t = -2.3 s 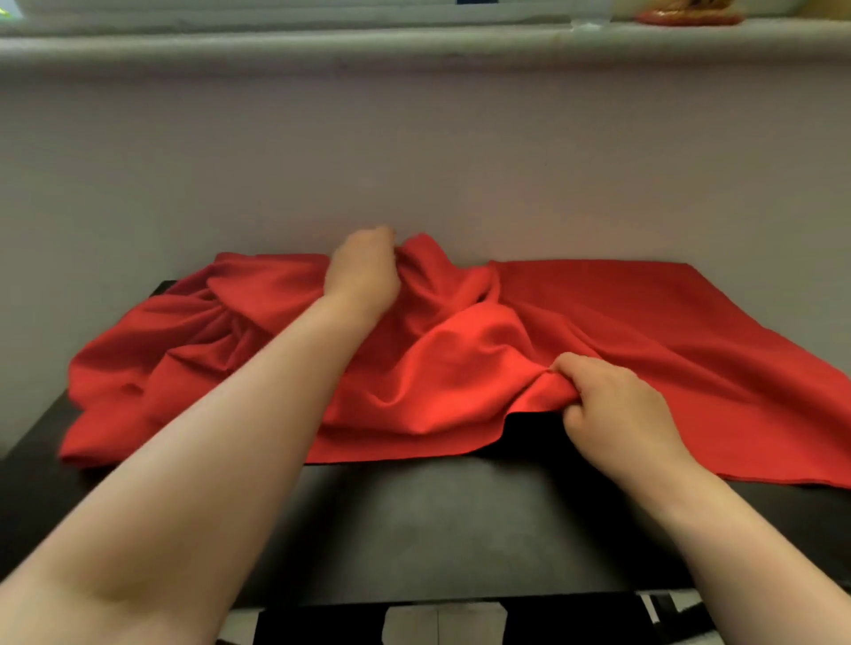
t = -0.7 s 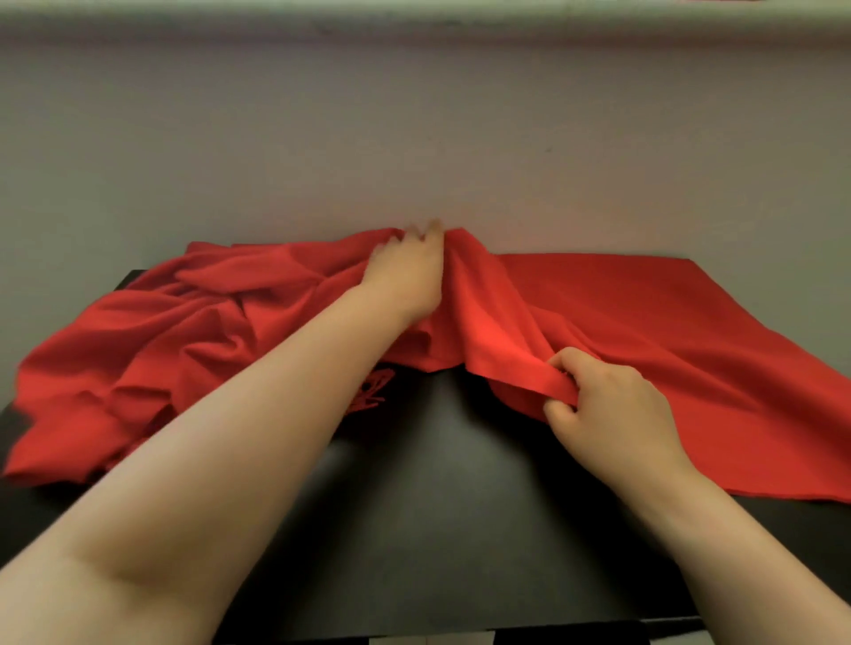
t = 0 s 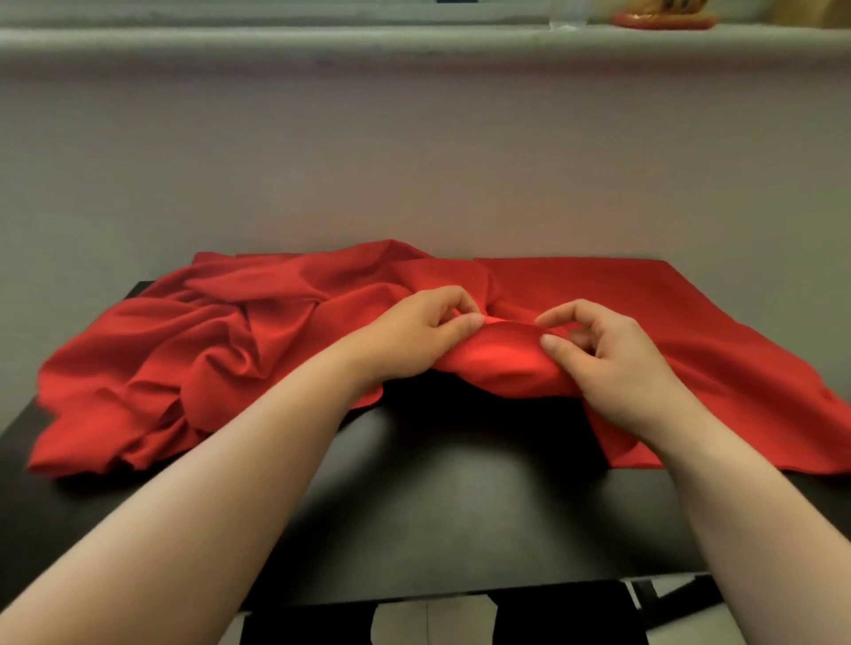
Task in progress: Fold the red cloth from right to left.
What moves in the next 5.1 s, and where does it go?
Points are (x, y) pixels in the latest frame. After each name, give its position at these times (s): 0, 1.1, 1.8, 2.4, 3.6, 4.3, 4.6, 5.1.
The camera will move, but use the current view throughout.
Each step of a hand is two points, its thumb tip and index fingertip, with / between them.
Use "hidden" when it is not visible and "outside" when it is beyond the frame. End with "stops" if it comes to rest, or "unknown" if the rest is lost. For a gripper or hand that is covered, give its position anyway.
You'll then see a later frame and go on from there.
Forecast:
red fringed cloth: (495, 346) (496, 330) (501, 284) (478, 304) (443, 301) (431, 339) (404, 306) (406, 276)
left hand: (484, 326)/(480, 328) (478, 306)/(467, 310) (468, 190)/(469, 216) (438, 253)/(425, 270) (312, 176)/(332, 193) (378, 218)/(391, 212) (304, 238)/(323, 215) (229, 186)/(231, 192)
right hand: (539, 341)/(534, 332) (520, 347)/(532, 305) (546, 208)/(523, 212) (530, 225)/(548, 240) (565, 243)/(577, 244) (377, 236)/(376, 237) (387, 212)/(388, 224) (478, 143)/(483, 161)

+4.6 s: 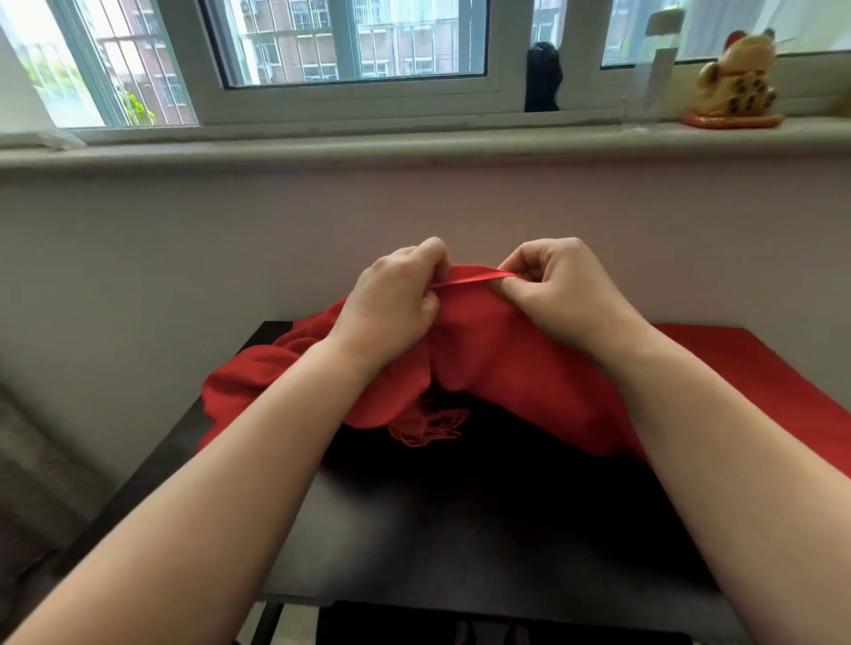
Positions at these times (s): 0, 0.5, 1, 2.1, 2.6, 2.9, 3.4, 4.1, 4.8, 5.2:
red fringed cloth: (499, 352) (499, 328) (524, 357) (528, 357) (516, 378) (517, 367) (532, 363) (529, 371) (529, 364) (524, 364)
left hand: (423, 295)/(438, 277) (370, 254)/(367, 258) (481, 298)/(480, 301) (460, 259)/(472, 259) (453, 289)/(467, 274) (424, 304)/(445, 306) (475, 275)/(471, 291) (494, 291)/(489, 286) (462, 287)/(471, 277) (443, 273)/(432, 286)
right hand: (489, 277)/(490, 286) (567, 227)/(571, 240) (569, 259)/(558, 260) (570, 271)/(576, 280) (506, 260)/(485, 269) (515, 255)/(525, 267) (523, 223)/(542, 237) (512, 239)/(529, 250) (533, 228)/(549, 241) (517, 231)/(533, 246)

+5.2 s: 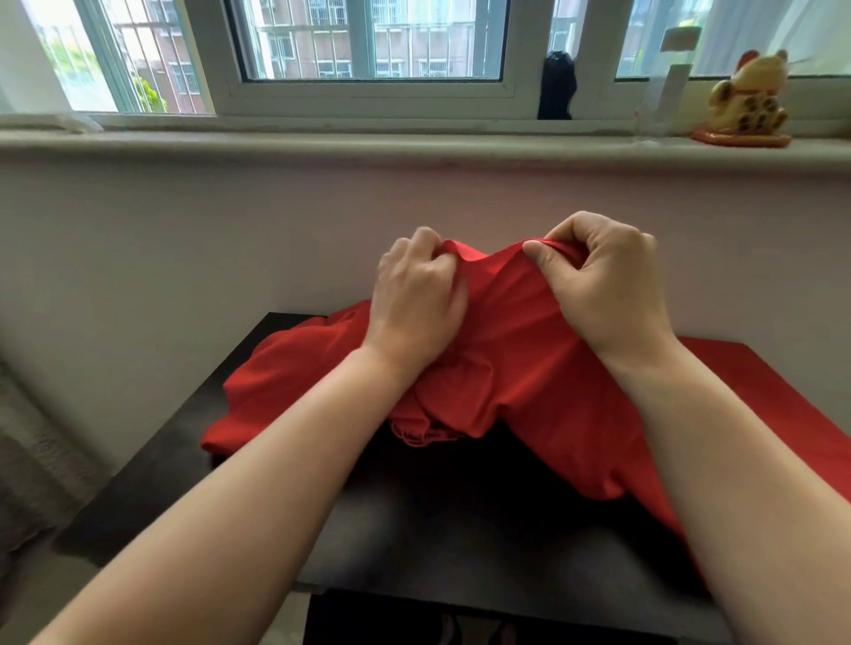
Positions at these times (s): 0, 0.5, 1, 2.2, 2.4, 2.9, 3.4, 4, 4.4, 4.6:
red fringed cloth: (525, 366) (532, 368) (534, 378) (514, 361) (509, 362) (493, 376) (480, 368) (492, 371) (497, 364) (497, 386)
left hand: (450, 273)/(439, 286) (461, 325)/(453, 322) (512, 284)/(482, 307) (388, 249)/(417, 237) (413, 240)/(411, 249) (445, 249)/(450, 240) (380, 290)/(406, 290) (380, 285)/(377, 284) (365, 271)/(388, 246) (355, 329)/(359, 322)
right hand: (525, 235)/(540, 251) (537, 233)/(552, 249) (523, 238)/(538, 255) (564, 247)/(577, 264) (562, 249)/(576, 267) (443, 258)/(425, 265) (468, 236)/(477, 251) (500, 227)/(509, 238) (544, 216)/(547, 232) (519, 261)/(524, 274)

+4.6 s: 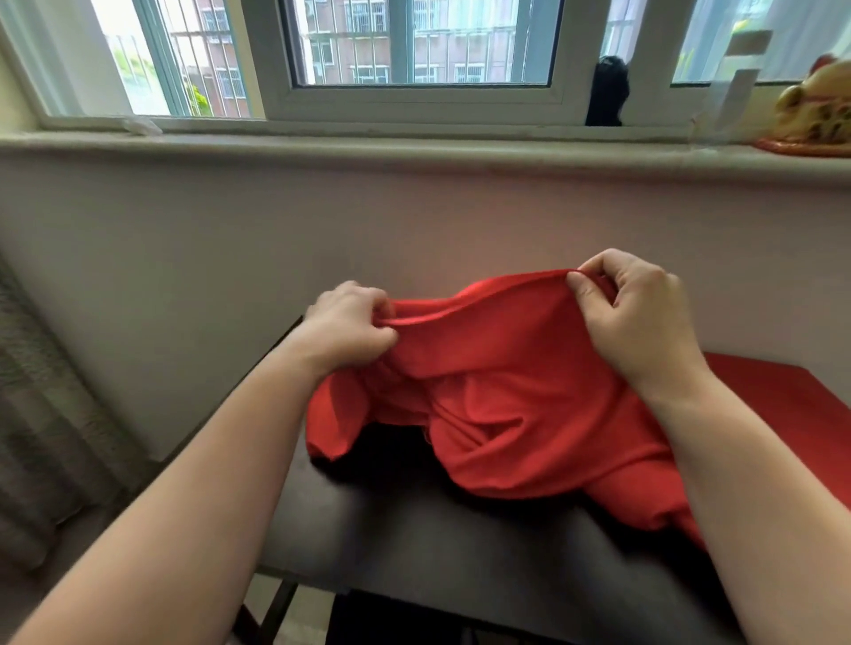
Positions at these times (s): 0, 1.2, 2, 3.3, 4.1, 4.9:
red fringed cloth: (539, 399) (550, 414) (517, 414) (506, 411) (513, 406) (504, 403)
left hand: (395, 334)/(399, 326) (488, 296)/(481, 304) (422, 337)/(428, 319) (369, 298)/(383, 293) (428, 358)/(414, 371) (367, 298)/(371, 306)
right hand: (568, 271)/(572, 285) (532, 279)/(543, 291) (497, 290)/(477, 300) (465, 317)/(475, 299) (483, 275)/(504, 279) (508, 275)/(492, 265)

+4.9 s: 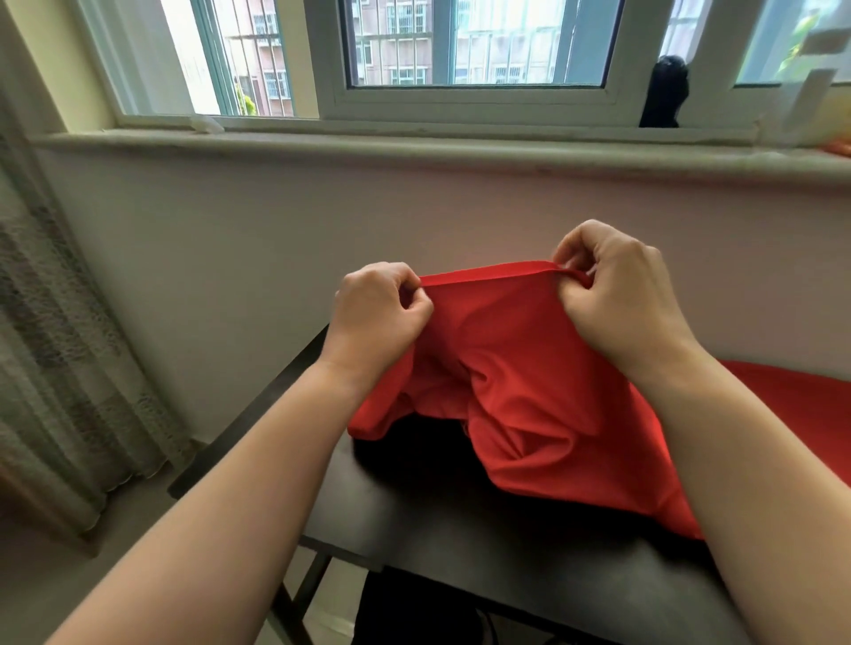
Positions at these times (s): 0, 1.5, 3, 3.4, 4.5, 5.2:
red fringed cloth: (552, 399) (570, 403) (521, 377) (507, 383) (524, 389) (527, 391)
left hand: (421, 290)/(423, 299) (495, 274)/(486, 257) (387, 243)/(392, 251) (375, 259)/(379, 263) (420, 317)/(429, 272) (430, 293)/(424, 294)
right hand: (562, 273)/(546, 262) (505, 273)/(501, 275) (508, 248)/(529, 260) (504, 255)/(495, 251) (522, 240)/(516, 242) (522, 241)/(518, 246)

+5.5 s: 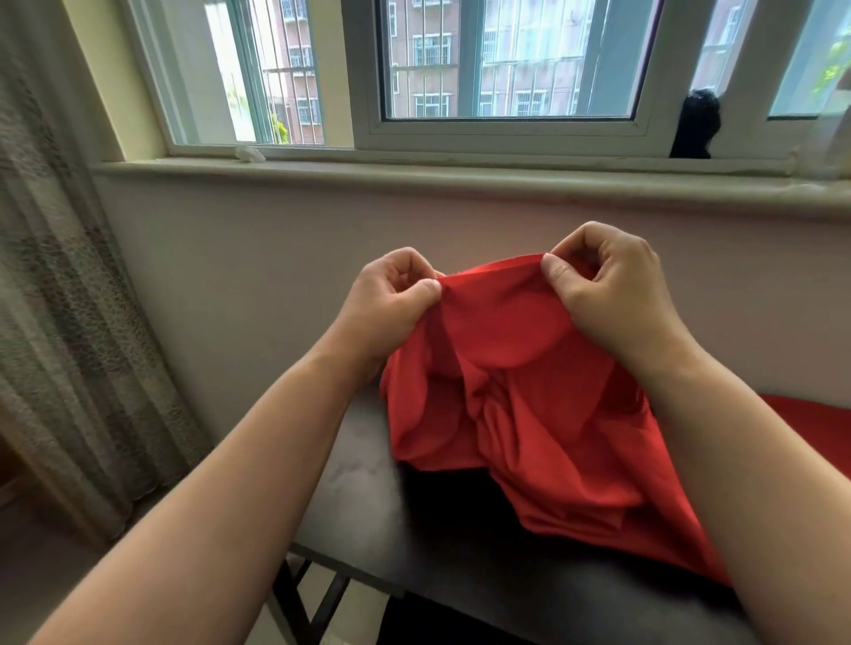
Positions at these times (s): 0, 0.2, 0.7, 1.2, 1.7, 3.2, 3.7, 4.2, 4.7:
red fringed cloth: (558, 412) (549, 407) (556, 425) (549, 426) (555, 413) (500, 405) (501, 394) (487, 312) (486, 400)
left hand: (438, 290)/(437, 291) (428, 249)/(425, 254) (461, 274)/(479, 286) (436, 318)/(449, 305) (463, 343)/(455, 358) (362, 338)/(380, 322) (356, 320)/(377, 321) (250, 191)/(265, 155) (279, 319)/(298, 314)
right hand: (543, 256)/(547, 269) (542, 237)/(547, 251) (476, 324)/(494, 270) (473, 289)/(472, 292) (505, 249)/(529, 269) (514, 315)/(498, 315) (486, 292)/(498, 308) (544, 229)/(528, 188) (464, 351)/(467, 349)

